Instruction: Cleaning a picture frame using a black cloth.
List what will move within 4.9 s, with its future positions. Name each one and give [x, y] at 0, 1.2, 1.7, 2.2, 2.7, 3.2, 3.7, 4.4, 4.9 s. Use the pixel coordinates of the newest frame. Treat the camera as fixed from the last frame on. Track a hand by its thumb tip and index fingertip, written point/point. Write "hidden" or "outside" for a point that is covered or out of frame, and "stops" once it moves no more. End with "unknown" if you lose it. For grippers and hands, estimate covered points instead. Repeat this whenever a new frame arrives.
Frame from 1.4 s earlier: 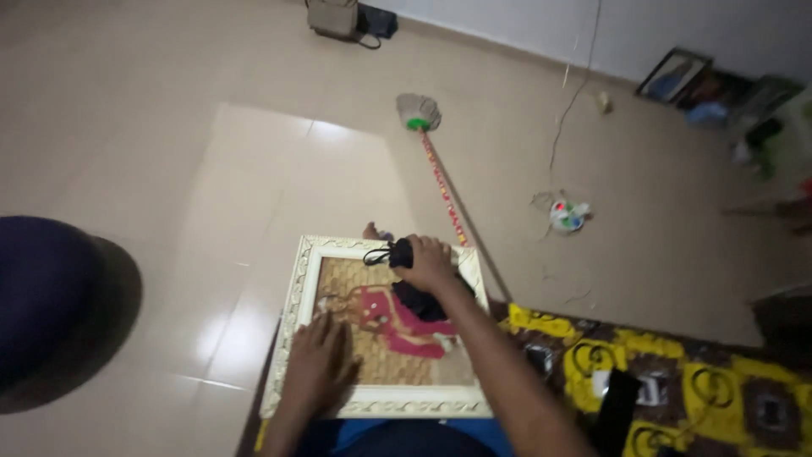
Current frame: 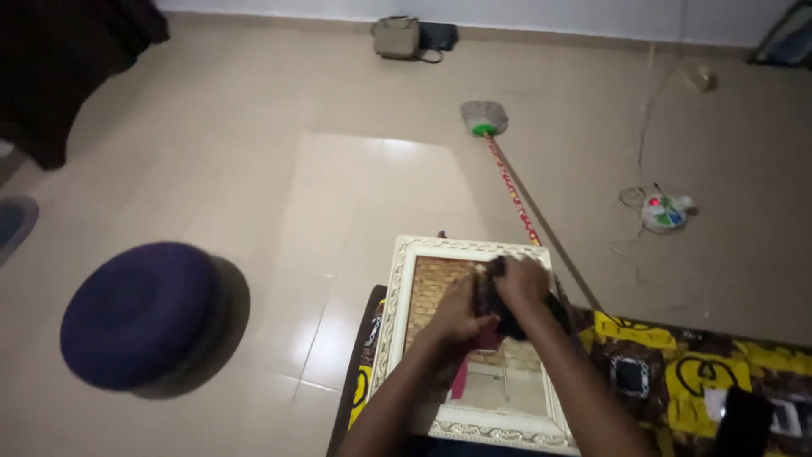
black cloth: [514, 308] [438, 338] [462, 397] [490, 343] [491, 341] [478, 352] [485, 344] [490, 331] [489, 330]
white ornate picture frame with portrait: [472, 340] [457, 342] [452, 347] [460, 344] [461, 346] [460, 345] [470, 339] [476, 325] [477, 324]
left hand: [488, 317]/[477, 269] [419, 365]/[389, 317] [423, 371]/[410, 333] [416, 332]/[403, 296] [417, 348]/[394, 295] [457, 343]/[431, 292] [457, 332]/[447, 299] [457, 333]/[441, 294] [458, 330]/[442, 291]
right hand: [495, 281]/[505, 269] [405, 332]/[404, 311] [428, 416]/[423, 391] [478, 309]/[492, 284] [484, 305]/[505, 286] [441, 329]/[460, 301] [454, 326]/[465, 293] [555, 272]/[601, 252] [504, 291]/[523, 266]

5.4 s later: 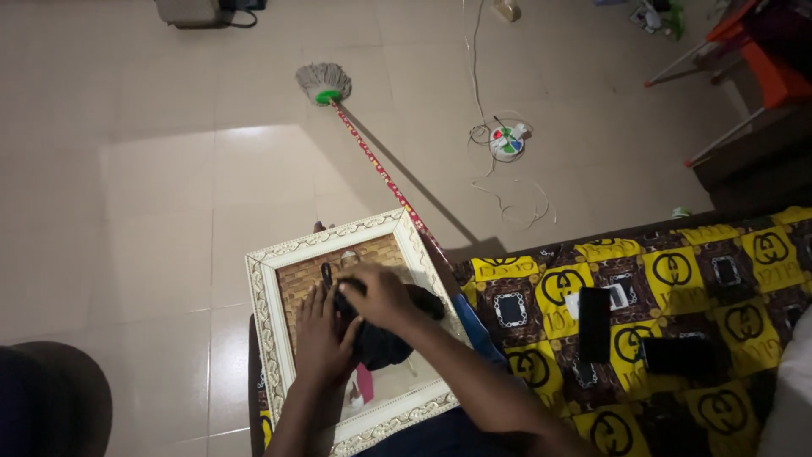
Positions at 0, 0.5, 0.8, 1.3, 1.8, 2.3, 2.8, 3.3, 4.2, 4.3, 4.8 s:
left hand: [359, 318]/[331, 283] [356, 332]/[343, 300] [288, 293]/[336, 269] [296, 291]/[323, 280] [293, 294]/[331, 284] [317, 296]/[336, 297] [314, 289]/[361, 275] [319, 290]/[350, 284] [252, 301]/[291, 268] [283, 290]/[305, 269] [348, 294]/[341, 274]
right hand: [343, 284]/[343, 270] [349, 318]/[346, 287] [366, 339]/[326, 323] [364, 260]/[333, 269] [376, 288]/[320, 295] [336, 303]/[318, 309] [368, 296]/[341, 306] [340, 298]/[315, 305] [370, 257]/[355, 247] [344, 285]/[337, 265] [340, 293]/[338, 285]

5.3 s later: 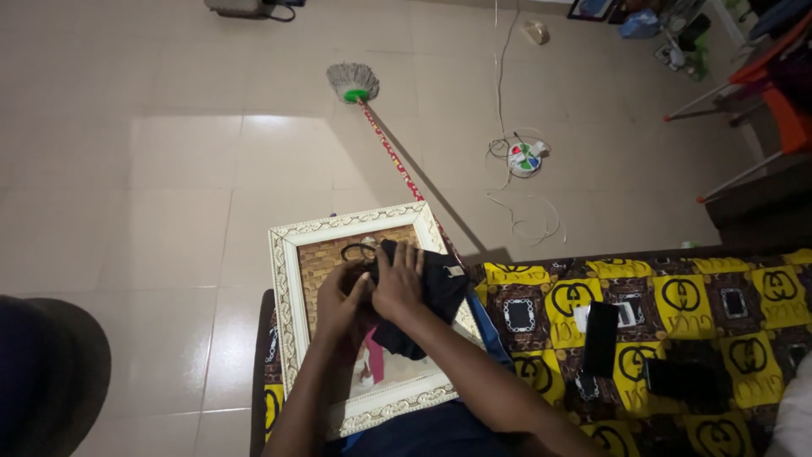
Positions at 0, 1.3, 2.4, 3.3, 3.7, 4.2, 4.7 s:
black cloth: [417, 297] [397, 315] [382, 285] [388, 308] [415, 219] [398, 306] [383, 283]
left hand: [368, 278]/[363, 264] [365, 283]/[360, 269] [282, 280]/[288, 250] [345, 295]/[332, 262] [348, 293]/[327, 270] [332, 276]/[327, 265] [349, 281]/[318, 261]
right hand: [368, 279]/[382, 244] [401, 272]/[416, 245] [416, 313]/[402, 290] [386, 268]/[398, 249] [405, 226]/[413, 208] [369, 305]/[372, 263] [351, 291]/[347, 254]

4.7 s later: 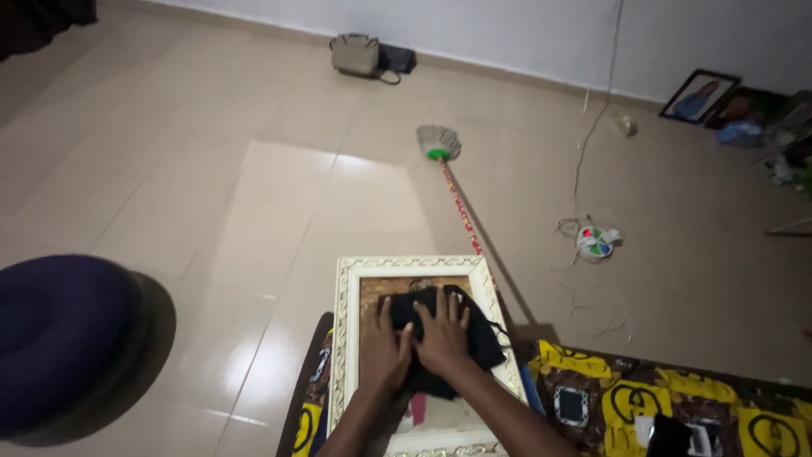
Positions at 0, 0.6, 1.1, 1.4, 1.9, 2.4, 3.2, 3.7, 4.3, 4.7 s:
black cloth: [441, 336] [412, 356] [406, 326] [454, 323] [449, 395] [399, 323] [464, 312] [477, 386] [398, 407] [404, 353]
left hand: [411, 326]/[387, 300] [372, 317]/[347, 296] [368, 308]/[343, 298] [375, 309]/[350, 296] [380, 314]/[359, 291] [336, 307]/[342, 290] [349, 312]/[353, 298] [350, 309]/[351, 296] [318, 304]/[341, 293] [339, 306]/[350, 296]
right hand: [408, 336]/[413, 300] [371, 357]/[370, 320] [373, 326]/[376, 294] [421, 314]/[433, 287] [408, 392]/[419, 350] [363, 314]/[366, 287] [436, 302]/[447, 276] [460, 375]/[468, 343] [364, 433]/[357, 390] [373, 365]/[373, 330]

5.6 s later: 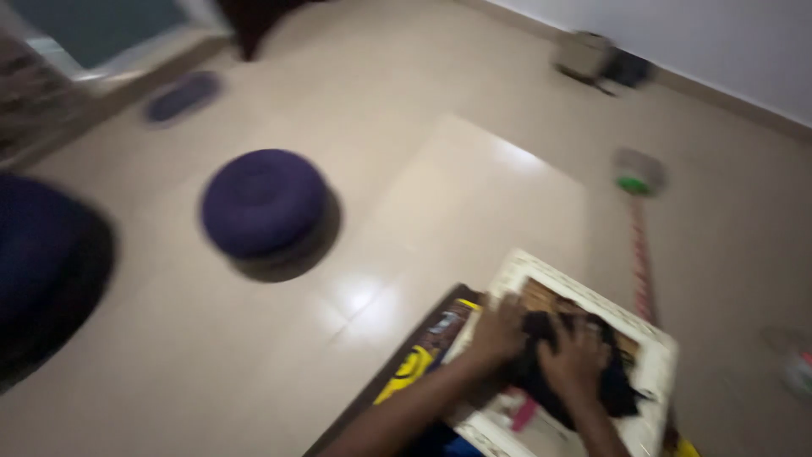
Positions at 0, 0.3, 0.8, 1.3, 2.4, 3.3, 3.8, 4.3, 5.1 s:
black cloth: [571, 364] [575, 364] [556, 405] [570, 365] [596, 403] [582, 398] [556, 359] [567, 358] [574, 372]
white ornate picture frame with portrait: [561, 368] [566, 382] [563, 372] [550, 370] [557, 375] [568, 381] [565, 382] [571, 390] [567, 383]
left hand: [520, 333]/[519, 305] [530, 331]/[520, 295] [517, 311]/[508, 294] [514, 311]/[509, 291] [542, 351]/[546, 323] [527, 320]/[532, 299] [521, 311]/[517, 291] [508, 294]/[514, 287] [524, 307]/[526, 300]
right hand: [537, 348]/[551, 313] [537, 336]/[554, 313] [517, 388]/[531, 363] [539, 340]/[560, 322] [572, 348]/[586, 328] [553, 339]/[573, 317] [522, 310]/[532, 287] [528, 316]/[533, 290] [541, 323]/[558, 300]

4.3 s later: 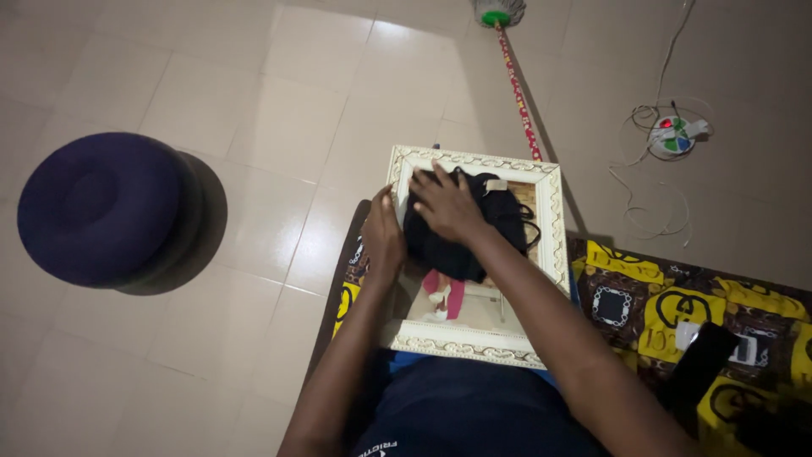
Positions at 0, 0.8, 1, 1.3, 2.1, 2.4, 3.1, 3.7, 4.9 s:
black cloth: [466, 225] [476, 233] [512, 248] [482, 253] [476, 221] [451, 215] [450, 220] [480, 275] [492, 222]
left hand: [382, 197]/[389, 185] [403, 202]/[405, 193] [402, 201]/[404, 193] [408, 206]/[407, 193] [414, 206]/[408, 196] [410, 202]/[392, 184] [395, 198]/[382, 180] [403, 202]/[406, 191] [409, 203]/[409, 194]
right hand: [418, 204]/[412, 177] [432, 205]/[438, 174] [484, 198]/[518, 178] [495, 201]/[533, 206] [454, 185]/[495, 160] [430, 182]/[464, 153] [411, 198]/[416, 175] [441, 287]/[431, 261] [462, 200]/[473, 174]

